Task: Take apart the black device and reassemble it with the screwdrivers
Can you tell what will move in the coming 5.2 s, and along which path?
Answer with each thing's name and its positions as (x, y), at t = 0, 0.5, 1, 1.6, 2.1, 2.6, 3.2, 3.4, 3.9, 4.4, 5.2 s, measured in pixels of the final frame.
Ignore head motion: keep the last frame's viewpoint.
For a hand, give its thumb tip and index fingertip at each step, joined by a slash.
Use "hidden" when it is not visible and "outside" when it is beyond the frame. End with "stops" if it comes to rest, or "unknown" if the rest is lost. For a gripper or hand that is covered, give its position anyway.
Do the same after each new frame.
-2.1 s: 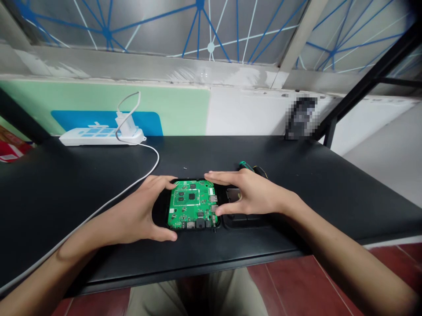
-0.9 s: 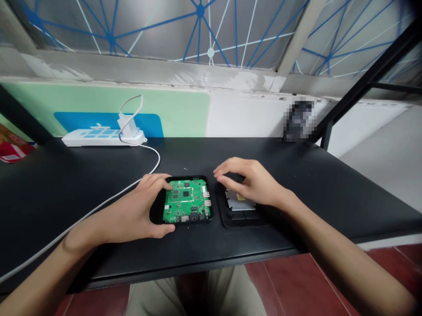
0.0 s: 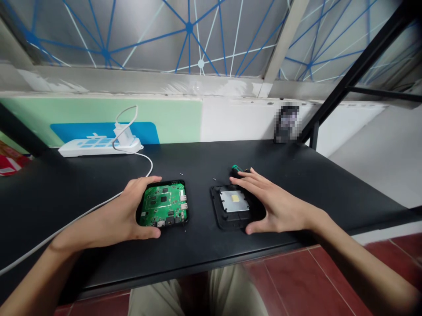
black device case with green circuit board: (163, 205) (161, 207) (161, 207) (161, 207) (161, 207) (161, 207) (161, 207) (161, 207) (161, 207) (161, 207) (189, 213)
black device cover with label and metal plate: (234, 205) (225, 198) (195, 181) (194, 182) (194, 184) (200, 183) (201, 185) (199, 183) (200, 180) (200, 181) (204, 178)
left hand: (158, 229)/(161, 180) (164, 213)/(164, 175) (189, 209)/(186, 152) (183, 210)/(179, 155) (181, 212)/(176, 157) (194, 203)/(206, 161) (210, 217)/(193, 136) (202, 215)/(187, 141) (188, 206)/(188, 151) (188, 207)/(186, 147) (180, 221)/(181, 163)
right hand: (247, 233)/(231, 179) (235, 223)/(224, 169) (201, 212)/(196, 151) (211, 214)/(210, 145) (209, 218)/(209, 146) (204, 218)/(215, 146) (206, 231)/(212, 143) (207, 223)/(217, 139) (209, 212)/(218, 139) (208, 211)/(216, 139) (215, 209)/(214, 143)

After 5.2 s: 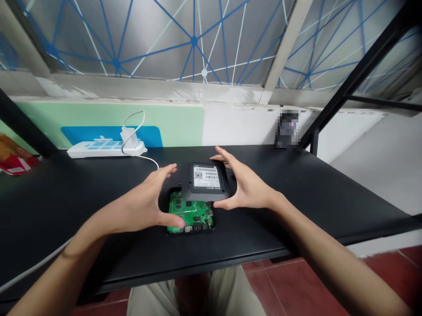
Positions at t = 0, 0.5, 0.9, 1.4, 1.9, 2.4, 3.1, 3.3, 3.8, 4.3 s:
black device case with green circuit board: (190, 213) (190, 231) hidden hidden hidden hidden hidden hidden hidden hidden
black device cover with label and metal plate: (206, 180) (192, 204) (192, 206) (193, 207) (193, 208) (193, 209) (192, 211) (192, 213) (191, 217) (192, 217)
yellow and black screwdriver: (255, 185) (255, 185) (255, 185) (255, 185) (255, 185) (255, 185) (256, 185) (259, 190) (272, 160) (240, 156)
left hand: (181, 222)/(183, 166) (176, 235)/(184, 179) (179, 234)/(185, 182) (182, 230)/(185, 182) (183, 226)/(189, 186) (183, 234)/(189, 192) (183, 239)/(188, 193) (181, 243)/(187, 195) (181, 255)/(188, 197) (187, 254)/(195, 196)
right hand: (215, 211)/(215, 147) (204, 236)/(195, 171) (204, 237)/(194, 174) (204, 243)/(194, 178) (201, 238)/(195, 179) (232, 162)/(230, 159) (249, 170)/(251, 175) (248, 178)/(251, 182) (262, 148)/(263, 148) (248, 152)/(250, 151)

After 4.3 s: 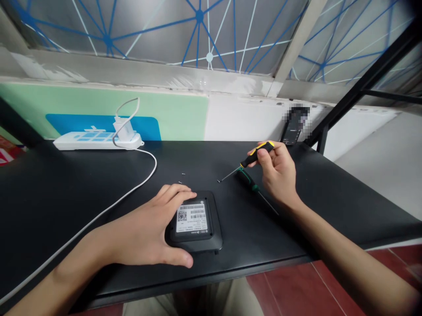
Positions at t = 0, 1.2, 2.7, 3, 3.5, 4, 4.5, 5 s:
black device cover with label and metal plate: (193, 220) (193, 222) (193, 222) (193, 219) (193, 217) (190, 210) stops
yellow and black screwdriver: (255, 155) (241, 164) (217, 154) (206, 154) (212, 153) (247, 175) (243, 179) (243, 179)
small screw: (219, 181) (208, 199) hidden hidden hidden hidden hidden hidden
small screw: (183, 173) (183, 173) (183, 173) (183, 173) (182, 172) (211, 214) (209, 219) (209, 220)
left hand: (187, 262)/(196, 197) (198, 251)/(199, 200) (185, 269)/(196, 196) (190, 265)/(189, 191) (190, 259)/(189, 190) (191, 245)/(185, 183) stops
right hand: (258, 149)/(259, 148) (249, 151)/(243, 154) (221, 152)/(226, 145) (211, 152)/(216, 145) (218, 149)/(221, 143) (253, 162)/(247, 160) (251, 167)/(244, 164) (250, 168)/(244, 164)

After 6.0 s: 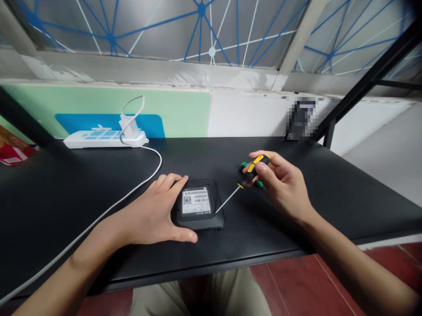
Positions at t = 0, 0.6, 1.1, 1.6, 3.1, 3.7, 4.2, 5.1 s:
black device cover with label and metal plate: (196, 204) (197, 204) (197, 204) (197, 204) (197, 204) (197, 203) (197, 203) (205, 201)
yellow and black screwdriver: (250, 173) (260, 161) (208, 147) (210, 151) (210, 167) (214, 163) (240, 148) (245, 149)
small screw: (185, 178) (185, 178) (185, 178) (185, 178) (182, 209) hidden hidden hidden
left hand: (196, 236)/(188, 177) (197, 237)/(189, 178) (160, 167)/(166, 164) (173, 186)/(174, 186) (177, 189)/(174, 187) (183, 208)/(178, 188) (185, 207)/(178, 187) (193, 231)/(195, 188)
right hand: (256, 163)/(251, 157) (263, 148)/(264, 144) (206, 141)/(212, 136) (207, 144)/(213, 139) (213, 154)/(213, 151) (218, 156)/(215, 147) (243, 137)/(247, 127) (259, 137)/(252, 120)

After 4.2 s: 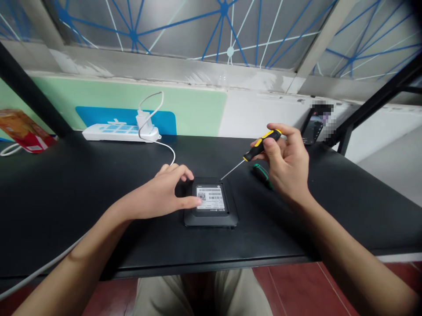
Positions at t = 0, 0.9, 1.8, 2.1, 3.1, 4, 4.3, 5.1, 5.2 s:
black device cover with label and metal plate: (210, 200) (218, 199) (226, 196) (226, 196) (226, 195) (227, 196) (226, 195) (223, 190) (222, 190)
yellow and black screwdriver: (258, 147) (263, 149) (268, 145) (269, 149) (271, 150) (272, 145) (274, 147) (263, 156) (262, 154)
left hand: (199, 203)/(191, 184) (205, 227)/(207, 185) (216, 225)/(218, 179) (218, 225)/(218, 179) (219, 224)/(218, 179) (217, 221)/(219, 180) (217, 221)/(218, 180) (215, 215)/(215, 175) (215, 215)/(215, 175)
right hand: (264, 137)/(267, 128) (280, 137)/(272, 121) (288, 132)/(276, 119) (283, 133)/(273, 124) (278, 134)/(274, 129) (271, 136)/(283, 121) (275, 134)/(284, 124) (263, 143)/(264, 132) (271, 140)/(263, 131)

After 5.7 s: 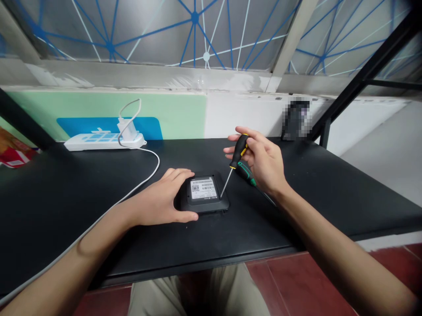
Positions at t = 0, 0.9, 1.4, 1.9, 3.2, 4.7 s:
yellow and black screwdriver: (238, 154) (237, 153) (238, 153) (239, 154) (221, 158) (216, 157)
left hand: (196, 217)/(195, 176) (196, 216)/(195, 176) (196, 217)/(195, 176) (197, 217)/(197, 176) (204, 220)/(202, 177) (204, 220)/(202, 178)
right hand: (245, 135)/(236, 130) (245, 135)/(236, 130) (241, 138)/(238, 129) (237, 140)/(237, 130) (231, 148)/(226, 135) (221, 152)/(222, 127)

